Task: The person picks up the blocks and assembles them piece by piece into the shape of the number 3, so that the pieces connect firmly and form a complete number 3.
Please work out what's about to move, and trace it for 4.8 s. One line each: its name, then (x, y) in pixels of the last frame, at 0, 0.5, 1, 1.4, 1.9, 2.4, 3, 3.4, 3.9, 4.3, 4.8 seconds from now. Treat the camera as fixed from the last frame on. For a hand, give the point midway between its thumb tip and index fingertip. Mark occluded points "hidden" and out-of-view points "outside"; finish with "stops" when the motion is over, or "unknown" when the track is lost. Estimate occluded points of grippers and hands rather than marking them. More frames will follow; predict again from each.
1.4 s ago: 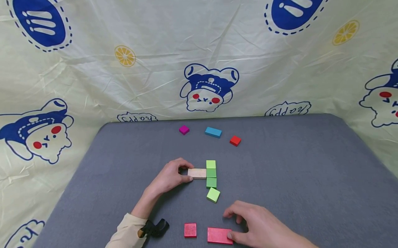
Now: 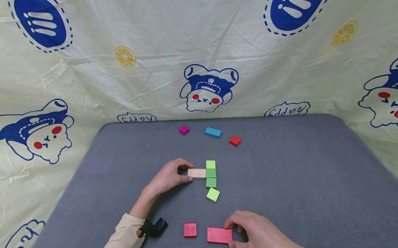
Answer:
pinkish-red square block: (190, 230) (190, 230) (190, 230) (190, 230) (190, 229) (183, 212) (177, 201) stops
pinkish-red rectangular block: (220, 235) (220, 235) (220, 235) (220, 235) (220, 235) (220, 235) (220, 235) (219, 235) (220, 236) (215, 226) (206, 212)
left hand: (200, 172) (194, 168) (196, 198) (198, 230) (199, 230) (192, 212) (186, 202) stops
right hand: (234, 236) (234, 236) (234, 236) (234, 236) (233, 236) (234, 236) (233, 236) (234, 237) (234, 236) (230, 226) (221, 213)

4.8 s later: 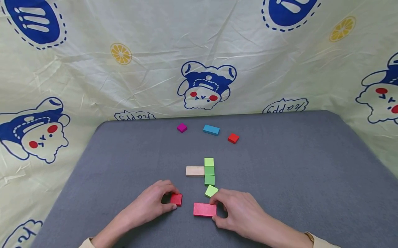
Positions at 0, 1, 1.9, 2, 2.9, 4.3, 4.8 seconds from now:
pinkish-red rectangular block: (205, 210) (198, 206) (198, 202) stops
right hand: (220, 211) (212, 206) (212, 203) (212, 203) (213, 202) (223, 200) (227, 198)

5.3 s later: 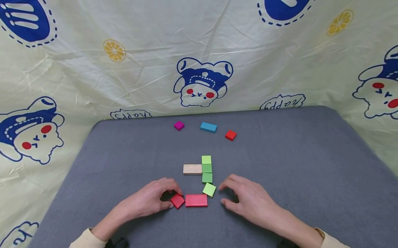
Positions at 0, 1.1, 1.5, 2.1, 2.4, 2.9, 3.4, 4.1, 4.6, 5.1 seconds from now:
right hand: (228, 195) (228, 192) (230, 181) (237, 163) (240, 157) (242, 151) (244, 149) (245, 145) (244, 141) (241, 136)

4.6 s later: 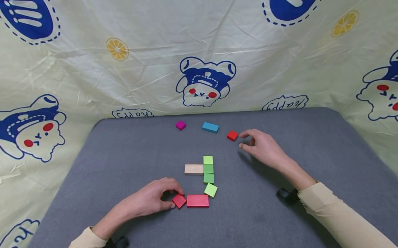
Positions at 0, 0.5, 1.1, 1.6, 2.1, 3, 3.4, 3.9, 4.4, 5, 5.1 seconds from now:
bright red square block: (233, 136) (233, 136) (233, 136) (232, 136) (232, 136) (230, 137) (223, 140) (213, 142) (207, 147) stops
right hand: (246, 142) (243, 137) (241, 136) (240, 135) (238, 135) (236, 137) (229, 139) (219, 142) (213, 146) stops

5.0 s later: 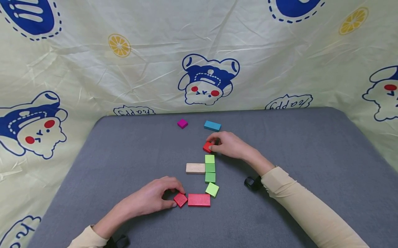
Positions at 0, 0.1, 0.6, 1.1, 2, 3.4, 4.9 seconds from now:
right hand: (215, 144) (215, 145) (215, 146) (216, 147) (220, 139) (222, 127) (223, 127)

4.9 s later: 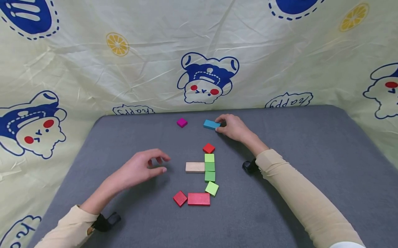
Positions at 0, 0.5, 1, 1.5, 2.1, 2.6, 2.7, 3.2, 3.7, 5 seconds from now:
magenta square block: (182, 123) (182, 123) (182, 123) (182, 122) (182, 123) (182, 122) (182, 122) (180, 123) (181, 127) (179, 143)
left hand: (176, 165) (169, 130) (179, 123) (187, 121) (189, 123) (189, 123) (189, 124) (188, 124) (188, 128) (187, 144)

